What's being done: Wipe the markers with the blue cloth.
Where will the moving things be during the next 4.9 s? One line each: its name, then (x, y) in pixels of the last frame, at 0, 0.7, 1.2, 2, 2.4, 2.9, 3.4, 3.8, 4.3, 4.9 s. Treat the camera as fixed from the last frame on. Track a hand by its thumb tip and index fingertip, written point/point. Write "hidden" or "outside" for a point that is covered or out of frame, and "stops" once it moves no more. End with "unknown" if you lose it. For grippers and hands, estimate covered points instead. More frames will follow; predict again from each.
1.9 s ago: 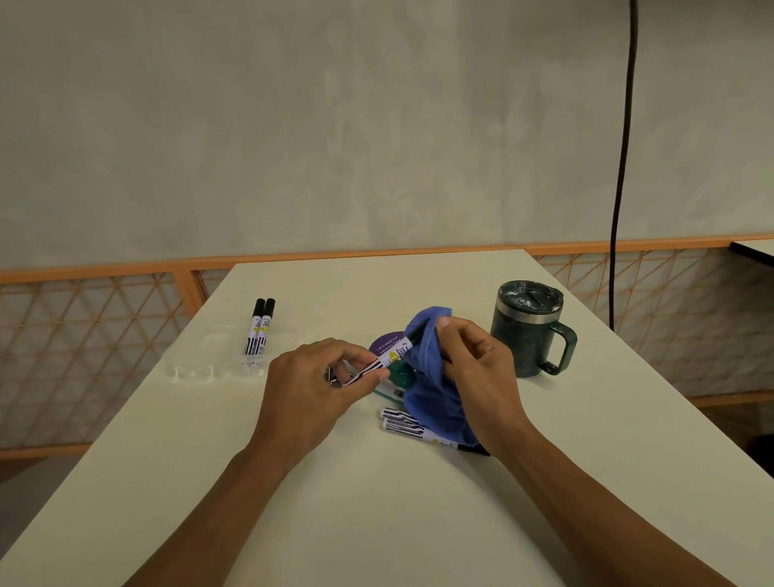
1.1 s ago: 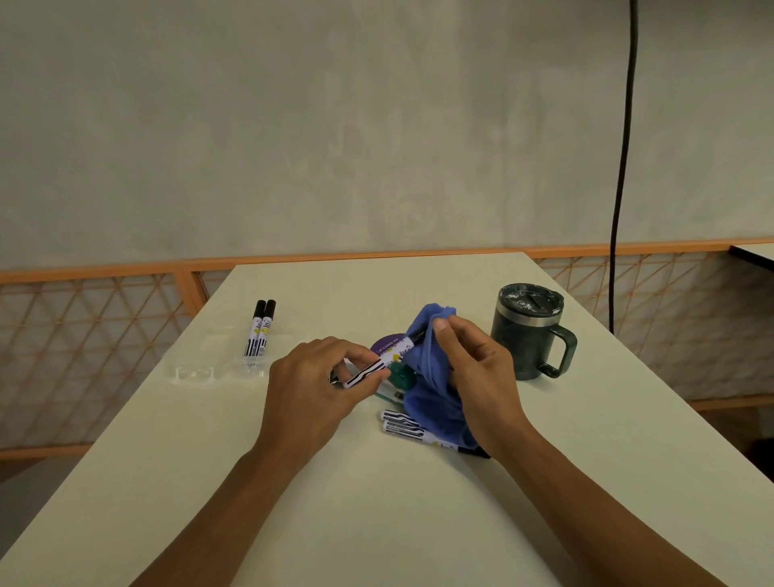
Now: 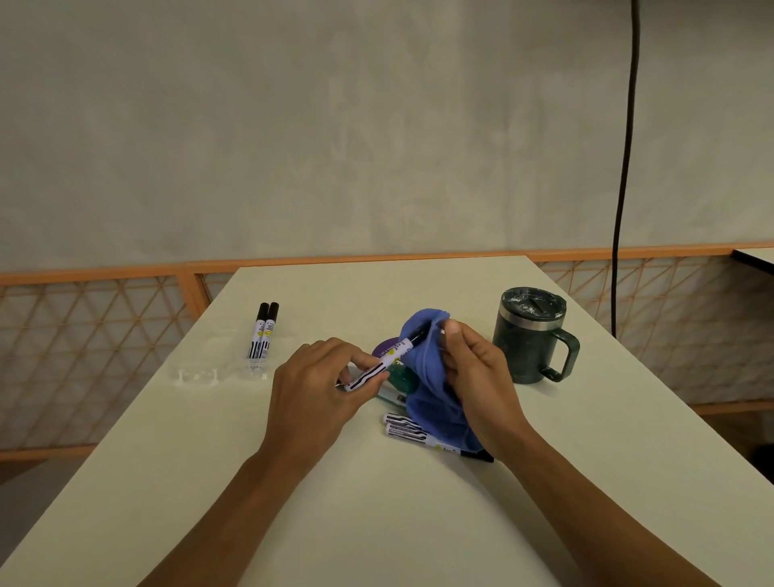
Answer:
black-capped striped marker: (387, 359) (403, 355) (400, 348) (396, 348) (401, 358) (395, 354) (394, 355) (391, 350) (401, 351) (413, 342)
left hand: (383, 370)/(369, 365) (389, 368)/(376, 356) (372, 362)/(372, 365) (373, 364)/(369, 364) (386, 372)/(376, 363) (375, 367)/(364, 355) (379, 368)/(366, 354) (372, 366)/(360, 351) (387, 370)/(375, 359) (401, 376)/(390, 362)
right hand: (451, 324)/(423, 332) (449, 324)/(439, 320) (447, 321)/(436, 320) (441, 327)/(439, 302) (445, 325)/(442, 322) (429, 328)/(427, 319) (451, 312)/(433, 324) (448, 322)/(428, 319) (452, 321)/(454, 339) (428, 331)/(427, 342)

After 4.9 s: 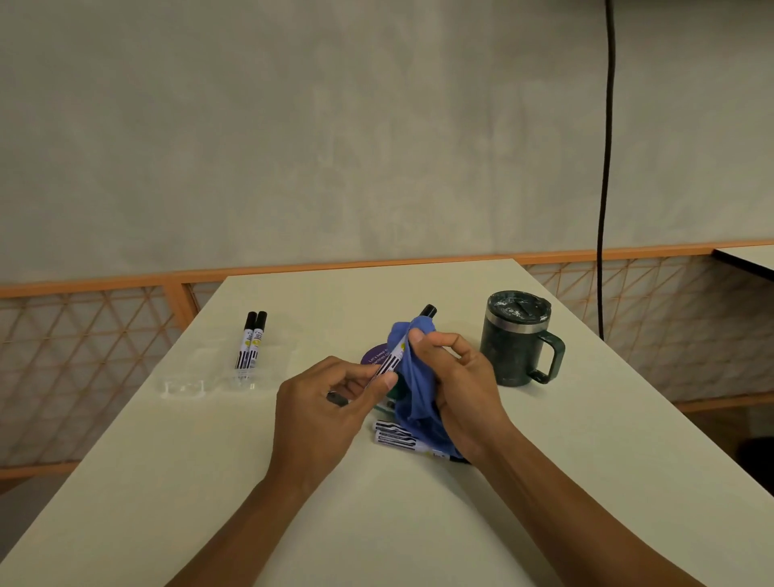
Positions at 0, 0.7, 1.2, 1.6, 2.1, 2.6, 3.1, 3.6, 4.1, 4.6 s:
blue cloth: (418, 390) (409, 398) (417, 391) (416, 391) (398, 405) (388, 408) (376, 406) (374, 403) (391, 419) (397, 427)
black-capped striped marker: (400, 349) (405, 361) (410, 347) (418, 345) (377, 371) (364, 372) (365, 375) (365, 374) (369, 380) (379, 376)
left hand: (389, 383)/(377, 369) (373, 393)/(381, 368) (407, 395)/(397, 378) (378, 393)/(391, 386) (338, 341)/(333, 375) (341, 350)/(342, 369) (344, 359)/(346, 371) (347, 348)/(344, 376) (348, 358)/(352, 366) (337, 346)/(347, 366)
right hand: (415, 337)/(415, 348) (405, 339)/(401, 335) (413, 326)/(407, 312) (417, 332)/(408, 316) (388, 368)/(374, 357) (382, 378)/(374, 372) (381, 381)/(395, 408) (377, 380)/(390, 406) (381, 374)/(374, 402) (383, 371)/(370, 396)

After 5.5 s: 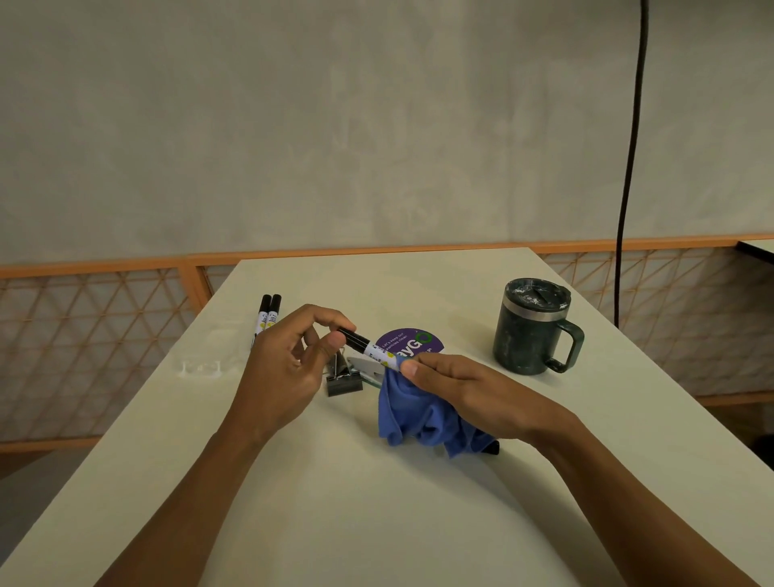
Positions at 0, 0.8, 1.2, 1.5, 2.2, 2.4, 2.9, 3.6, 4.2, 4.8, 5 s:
blue cloth: (423, 413) (412, 399) (409, 410) (406, 413) (445, 374) (444, 379) (443, 391) (438, 390) stops
black-capped striped marker: (386, 357) (365, 321) (363, 328) (366, 331) (387, 346) (388, 353) (394, 361) (386, 353) (318, 304) (278, 306) (281, 316)
left hand: (336, 335)/(347, 330) (363, 321)/(380, 339) (368, 327)/(377, 354) (364, 334)/(372, 360) (390, 361)/(375, 360) (392, 364)/(375, 358) (397, 368)/(381, 359) (385, 354)/(364, 350) (321, 310)/(303, 317) (282, 303)/(270, 312) (287, 322)/(271, 324)
right hand: (400, 356)/(397, 383) (415, 349)/(424, 379) (410, 375)/(417, 388) (405, 372)/(412, 385) (463, 320)/(450, 298) (466, 324)/(440, 307) (445, 336)/(447, 330) (438, 329)/(441, 336) (442, 323)/(446, 324) stops

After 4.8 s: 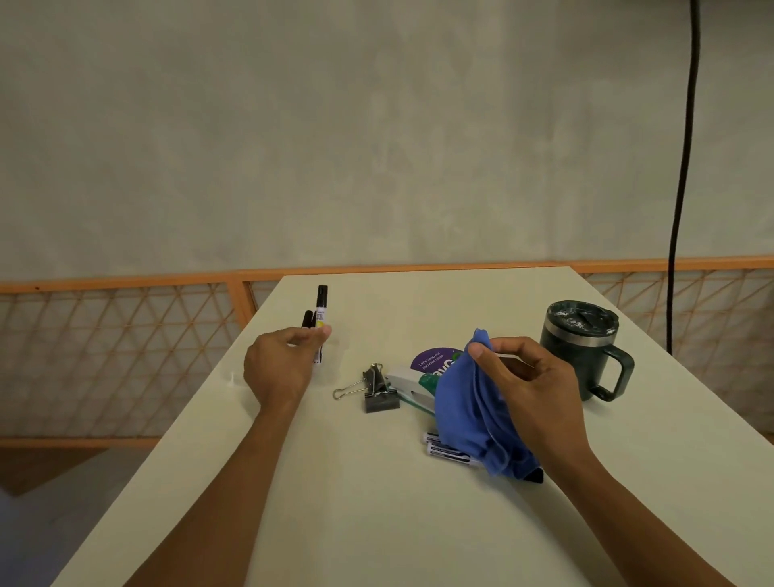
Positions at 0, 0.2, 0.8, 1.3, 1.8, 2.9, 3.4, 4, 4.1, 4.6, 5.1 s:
blue cloth: (475, 409) (477, 409) (476, 410) (476, 410) (476, 409) (522, 388) (521, 406) (503, 409) (495, 409) (486, 408) (488, 410)
black-capped striped marker: (321, 323) (323, 332) (320, 337) stops
black-capped striped marker: (469, 461) (469, 461) (469, 461) (469, 461) (469, 461) (485, 468) (470, 465) (421, 357) (427, 357) (437, 365) (453, 376)
left hand: (324, 320)/(312, 328) (328, 338)/(312, 339) (324, 344)/(304, 336) (322, 345)/(302, 332) (325, 344)/(304, 332) (465, 475)/(461, 445) (456, 461)/(451, 444) (406, 371)/(403, 362) (411, 372)/(408, 365) (420, 379)/(417, 374) (434, 390)/(430, 382)
right hand: (480, 350)/(484, 348) (481, 349)/(485, 347) (482, 350)/(486, 346) (481, 350)/(487, 346) (483, 349)/(487, 348) (590, 304)/(585, 298) (548, 324)/(558, 321) (528, 340)/(511, 350) (518, 343)/(497, 349) (491, 366)/(489, 336) (492, 360)/(488, 347)

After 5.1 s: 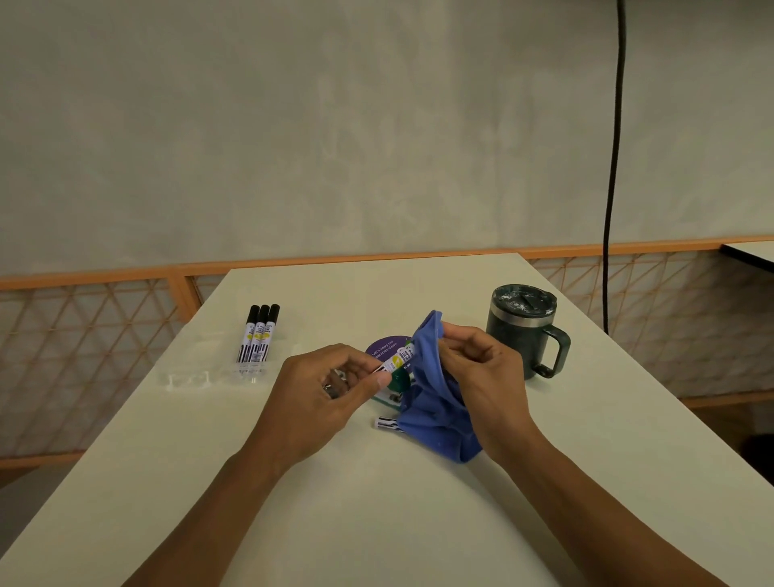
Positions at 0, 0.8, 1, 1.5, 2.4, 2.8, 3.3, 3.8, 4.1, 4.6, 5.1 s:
left hand: (381, 378)/(378, 370) (384, 374)/(385, 376) (380, 373)/(383, 378) (380, 368)/(377, 369) (375, 369)/(369, 361) (385, 378)/(377, 365) (380, 379)/(373, 362) (376, 375)/(361, 365) (383, 376)/(375, 354) (380, 374)/(377, 377) (373, 363)/(366, 377)
right hand: (440, 345)/(435, 332) (433, 348)/(428, 332) (434, 344)/(425, 332) (437, 337)/(428, 337) (450, 333)/(428, 336) (435, 337)/(426, 337) (428, 337)/(422, 330) (427, 335)/(419, 327) (430, 335)/(424, 329) (427, 336)/(424, 328) (437, 327)/(425, 327)

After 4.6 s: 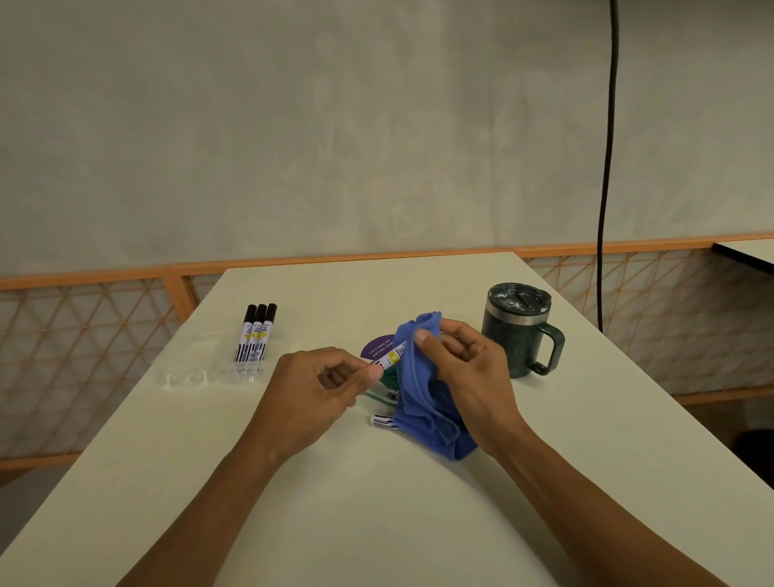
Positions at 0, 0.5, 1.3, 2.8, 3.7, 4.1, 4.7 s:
blue cloth: (427, 391) (426, 389) (428, 390) (428, 391) (421, 375) (414, 391) (401, 407)
black-capped striped marker: (388, 359) (386, 352) (388, 356) (384, 352) (426, 334) (417, 357) (390, 378)
left hand: (377, 372)/(374, 375) (370, 362)/(363, 375) (379, 372)/(372, 371) (375, 364)/(355, 360) (397, 377)/(367, 396) (352, 333)/(353, 352) (354, 338)/(334, 377)
right hand: (424, 334)/(420, 327) (434, 326)/(421, 325) (436, 320)/(428, 333) (422, 325)/(431, 334) (433, 300)/(417, 294) (417, 323)/(397, 342) (389, 350)/(378, 374)

